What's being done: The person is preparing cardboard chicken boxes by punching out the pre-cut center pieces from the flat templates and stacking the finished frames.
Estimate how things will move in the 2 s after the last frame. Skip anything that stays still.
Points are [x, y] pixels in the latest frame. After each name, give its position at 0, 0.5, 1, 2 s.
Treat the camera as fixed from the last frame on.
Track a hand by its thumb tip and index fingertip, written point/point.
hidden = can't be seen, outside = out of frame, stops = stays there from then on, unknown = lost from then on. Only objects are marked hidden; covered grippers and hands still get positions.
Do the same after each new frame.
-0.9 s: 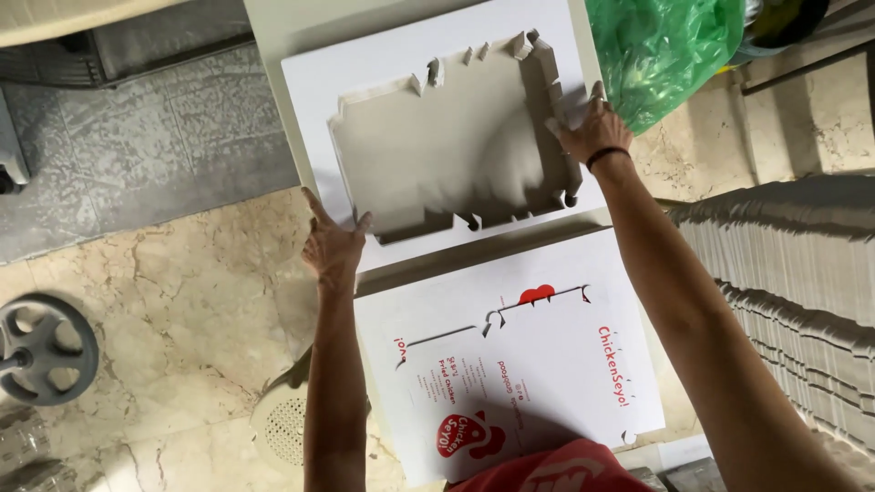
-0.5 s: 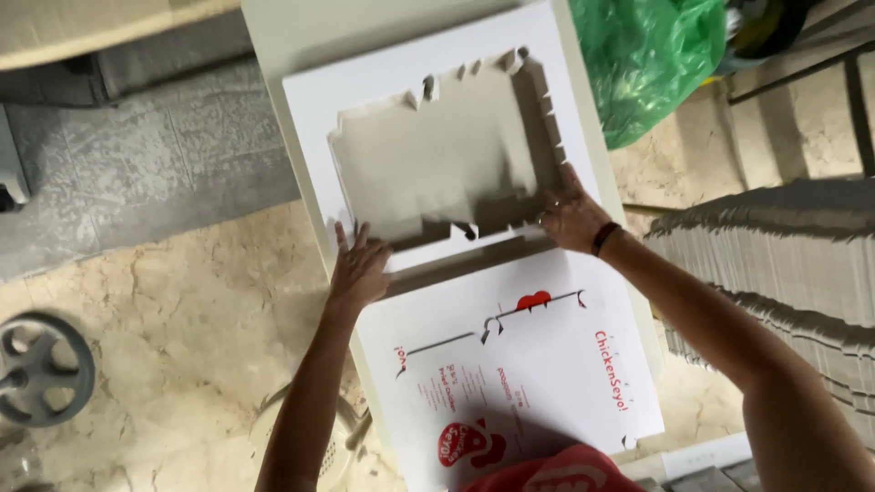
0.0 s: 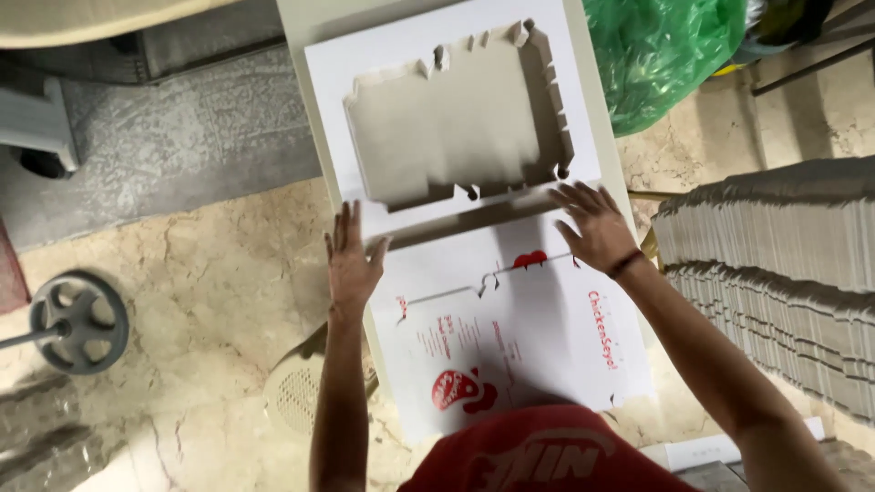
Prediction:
red-printed white chicken box blank: [500, 342] [505, 343] [500, 377] outside
left hand: [389, 241]/[360, 201] [459, 379]/[411, 355] [411, 406]/[401, 375] outside
right hand: [558, 227]/[552, 201] [588, 355]/[602, 328] [598, 351]/[598, 344] outside

